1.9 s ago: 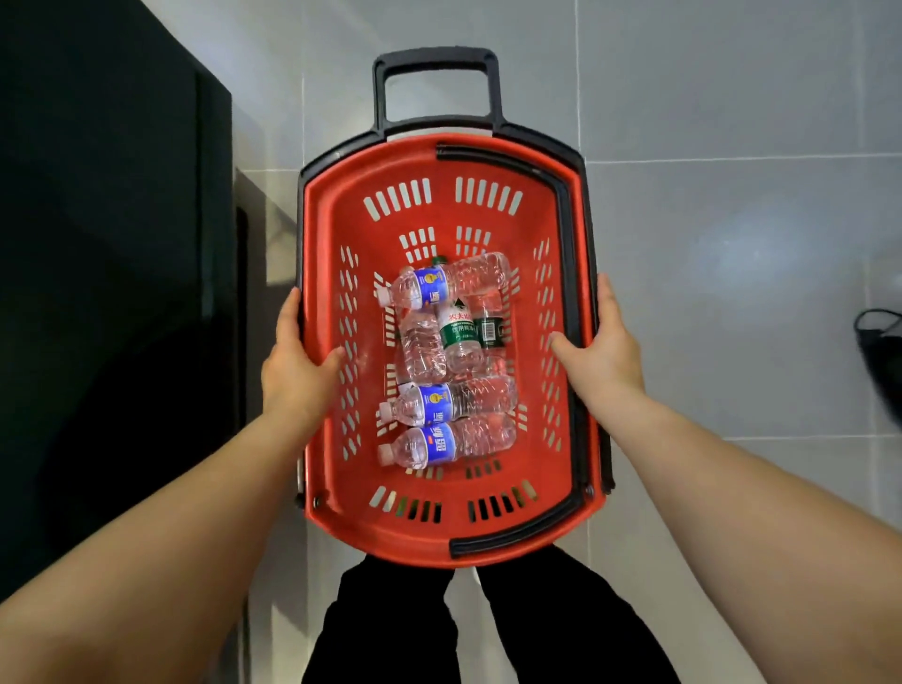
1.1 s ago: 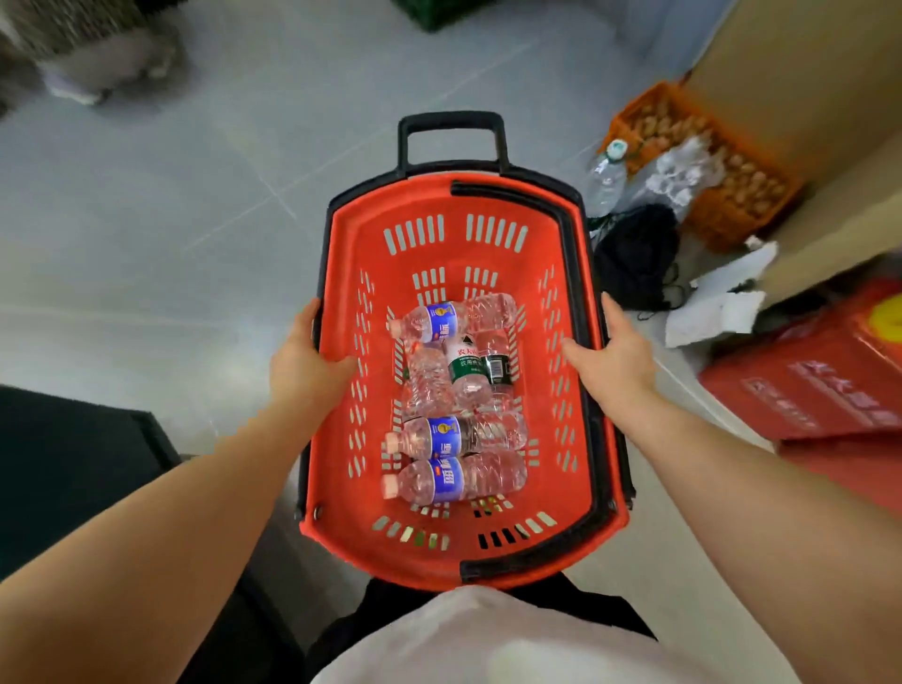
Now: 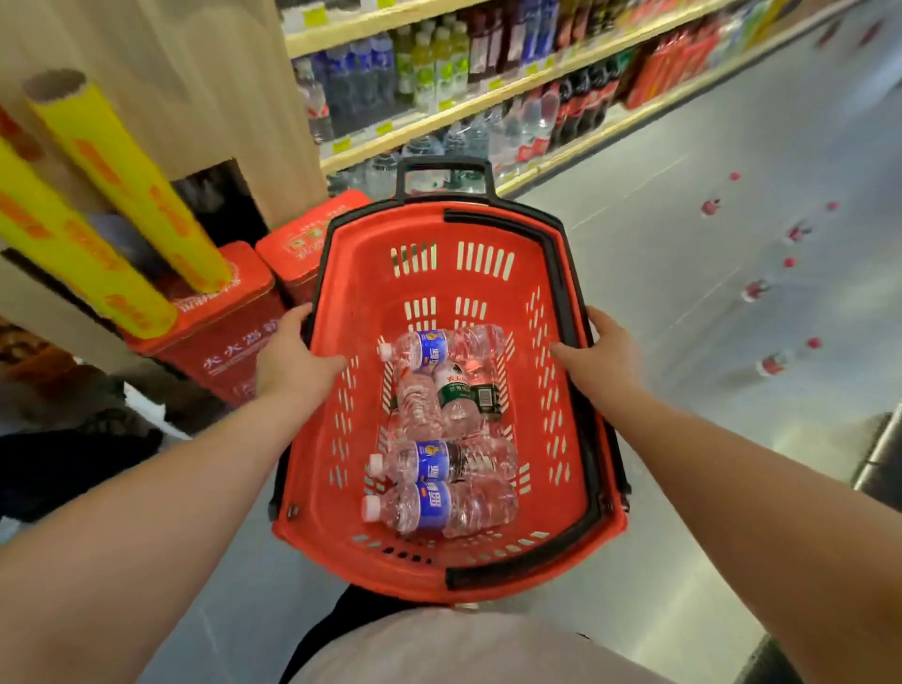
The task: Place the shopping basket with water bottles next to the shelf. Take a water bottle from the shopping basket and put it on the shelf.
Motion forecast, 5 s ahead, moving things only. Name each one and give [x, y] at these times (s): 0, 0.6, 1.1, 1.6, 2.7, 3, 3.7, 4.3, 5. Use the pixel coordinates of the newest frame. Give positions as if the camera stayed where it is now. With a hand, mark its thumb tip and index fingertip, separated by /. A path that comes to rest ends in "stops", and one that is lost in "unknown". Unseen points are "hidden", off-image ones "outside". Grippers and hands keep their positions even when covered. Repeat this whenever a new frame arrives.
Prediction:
red shopping basket: [448, 395] [547, 214] [601, 151] [634, 124] [601, 195] [590, 197] stops
blue-label water bottle: [445, 347] [560, 169] [617, 110] [653, 89] [624, 164] stops
red-and-white-label water bottle: [417, 405] [531, 185] [598, 110] [635, 76] [613, 148] stops
blue-label water bottle: [445, 458] [533, 231] [596, 149] [625, 110] [600, 176] stops
blue-label water bottle: [443, 506] [522, 249] [589, 158] [616, 113] [591, 179] stops
green-and-white-label water bottle: [454, 394] [551, 210] [606, 144] [640, 117] [612, 183] stops
left hand: [346, 358]/[311, 306] [508, 121]/[497, 85] [586, 52]/[575, 28] [629, 30]/[629, 9] [608, 114]/[605, 105] [634, 76]/[627, 79] [732, 4]/[721, 7] [694, 14]/[683, 19] [629, 128]/[623, 131]
right hand: [546, 333]/[569, 304] [645, 150]/[668, 140] [692, 74]/[717, 73] [713, 51]/[736, 56] [652, 145]/[671, 149] [682, 99]/[691, 107] [779, 15]/[778, 21] [730, 17]/[727, 20] [643, 127]/[638, 129]

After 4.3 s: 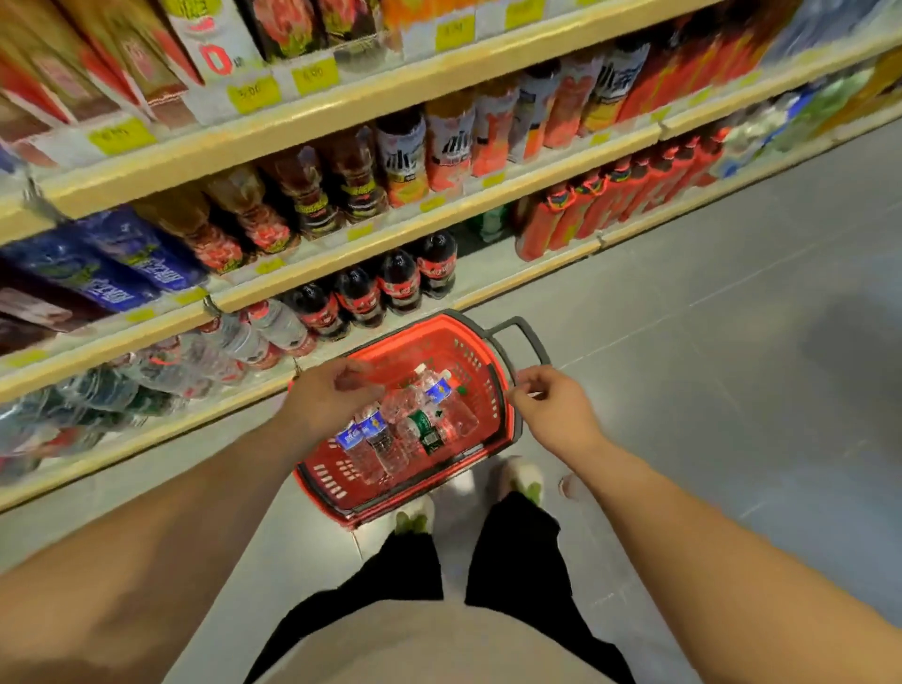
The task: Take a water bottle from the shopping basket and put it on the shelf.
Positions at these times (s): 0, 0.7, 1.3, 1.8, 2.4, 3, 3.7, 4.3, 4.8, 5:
blue-label water bottle: [447, 399] [447, 399] [445, 394] [457, 375] [461, 380] [318, 409] outside outside outside outside
red-and-white-label water bottle: [402, 398] [402, 398] [406, 401] [422, 390] [413, 394] [195, 476] outside outside outside outside
left hand: [385, 384]/[375, 370] [387, 418]/[382, 412] [401, 410]/[395, 397] [427, 400]/[413, 395] [424, 408]/[410, 398] [245, 456]/[200, 452] outside outside outside outside
right hand: [508, 387]/[512, 381] [440, 396]/[448, 381] [433, 404]/[437, 380] [446, 384]/[450, 351] [449, 383]/[453, 360] [278, 430]/[284, 395] outside outside outside outside

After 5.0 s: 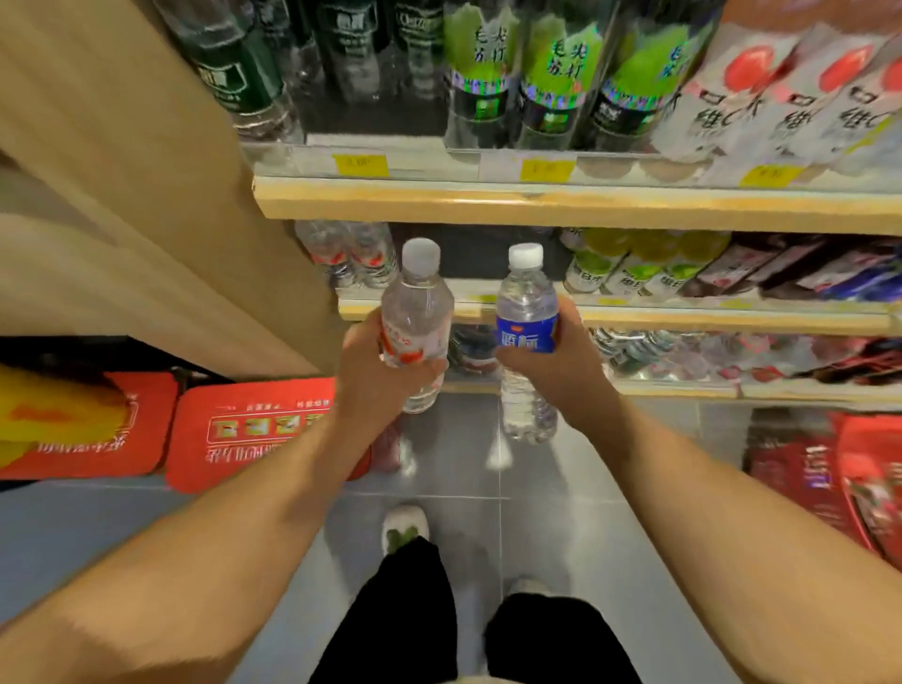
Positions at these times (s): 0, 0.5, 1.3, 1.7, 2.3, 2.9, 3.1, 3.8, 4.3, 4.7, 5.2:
blue-label water bottle: [527, 343] [513, 346] [510, 339] [514, 342] [511, 334] [470, 257] [469, 245] [473, 233] [476, 250] [476, 250] hidden
red-and-white-label water bottle: [416, 324] [439, 317] [439, 243] [434, 235] [417, 245] [417, 245] [417, 245] [417, 245] [417, 245] [417, 245] hidden
left hand: [444, 361]/[411, 326] [461, 335]/[431, 306] [465, 262]/[427, 249] [456, 273]/[404, 243] [439, 286]/[390, 259] [423, 322]/[409, 312] [423, 322]/[409, 309] [426, 325]/[411, 312] [456, 346]/[443, 332] [644, 433]/[631, 404] outside
right hand: [499, 353]/[525, 305] [492, 338]/[519, 312] [491, 333]/[529, 305] [495, 336]/[533, 308] [491, 339]/[524, 302] [448, 275]/[482, 239] [447, 262]/[485, 226] [452, 278]/[476, 256] [486, 310]/[512, 281] [720, 447]/[735, 410] outside

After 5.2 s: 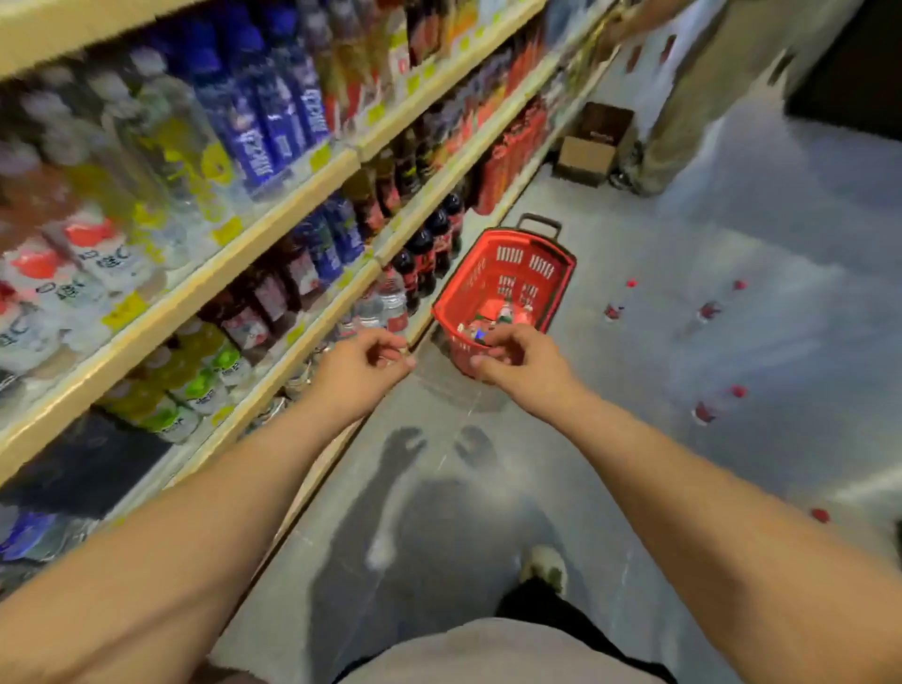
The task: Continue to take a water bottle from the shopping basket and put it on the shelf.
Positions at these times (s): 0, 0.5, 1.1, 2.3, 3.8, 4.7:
blue-label water bottle: hidden [487, 332] [487, 332] [486, 338] [525, 200] [467, 307]
blue-label water bottle: hidden [481, 335] [481, 335] [483, 335] [513, 236] [505, 394]
left hand: [411, 362]/[405, 351] [559, 236]/[554, 230] [516, 168]/[509, 169] [483, 333]/[481, 338] [523, 226]/[489, 242] [511, 364]/[468, 396]
right hand: [470, 361]/[480, 347] [629, 230]/[630, 228] [553, 151]/[554, 152] [486, 342]/[477, 339] [519, 218]/[508, 216] [479, 338]/[428, 333]

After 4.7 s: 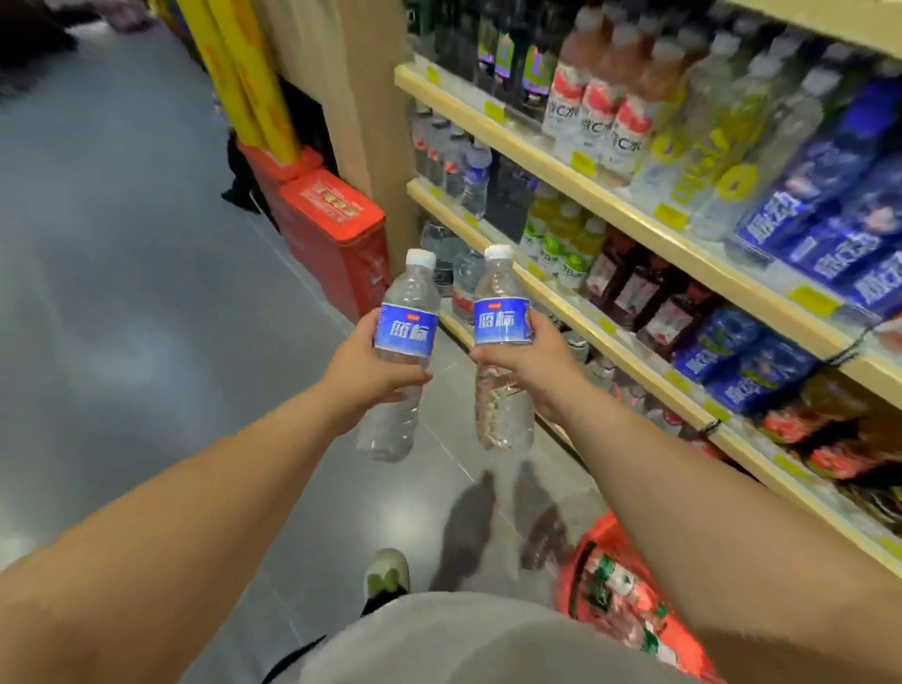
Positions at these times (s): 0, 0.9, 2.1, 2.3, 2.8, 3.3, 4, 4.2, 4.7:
blue-label water bottle: [502, 348] [432, 147] [481, 188] [480, 188] [488, 186] stops
blue-label water bottle: [400, 355] [370, 132] [434, 205] [432, 209] [430, 208] [437, 206] [504, 201] [506, 201] [518, 199]
left hand: [429, 378]/[411, 324] [385, 157]/[386, 135] [444, 224]/[443, 197] [440, 227]/[442, 199] [438, 226]/[442, 199] [444, 225]/[448, 195] [510, 224]/[500, 175] [511, 224]/[499, 175] [519, 219]/[515, 185]
right hand: [469, 359]/[495, 325] [419, 163]/[445, 143] [468, 199]/[501, 186] [470, 199]/[494, 190] [473, 208]/[501, 209] [480, 217]/[504, 212] [502, 256]/[518, 244] stops

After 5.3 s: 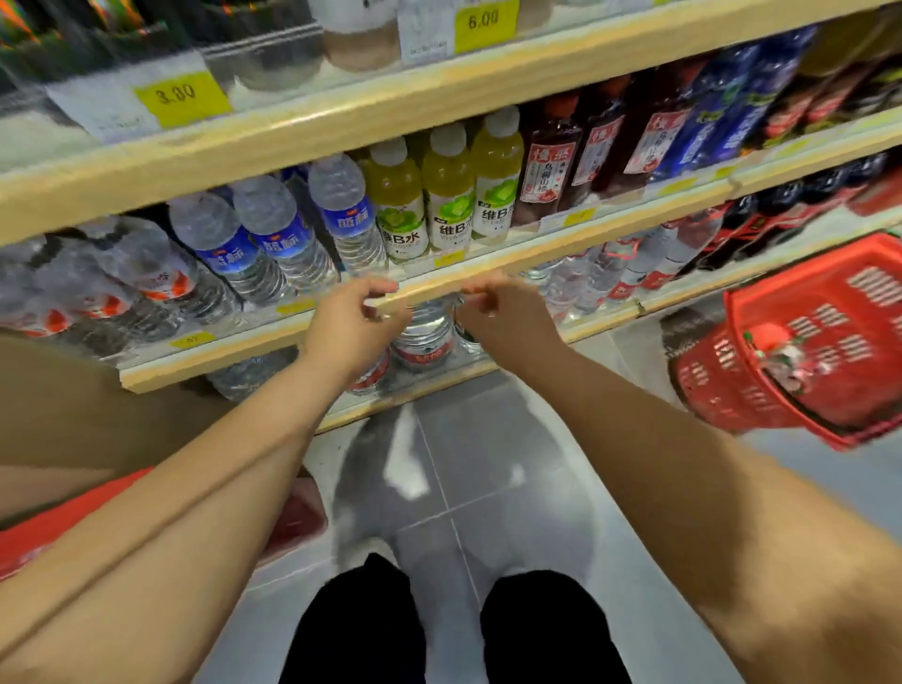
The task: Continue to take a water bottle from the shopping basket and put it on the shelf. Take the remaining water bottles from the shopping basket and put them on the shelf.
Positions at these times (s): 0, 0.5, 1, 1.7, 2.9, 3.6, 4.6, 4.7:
green-and-white-label water bottle: hidden [776, 365] [776, 365] [776, 365] [774, 360] [801, 339] outside outside
green-and-white-label water bottle: hidden hidden hidden outside [743, 347] [712, 355] outside outside
left hand: [411, 310]/[399, 288] [732, 378]/[701, 395] outside outside [754, 342]/[754, 340] [723, 372]/[701, 353] outside outside
right hand: [466, 304]/[460, 287] outside/[881, 406] outside outside [774, 338]/[772, 342] [791, 335]/[799, 315] outside outside

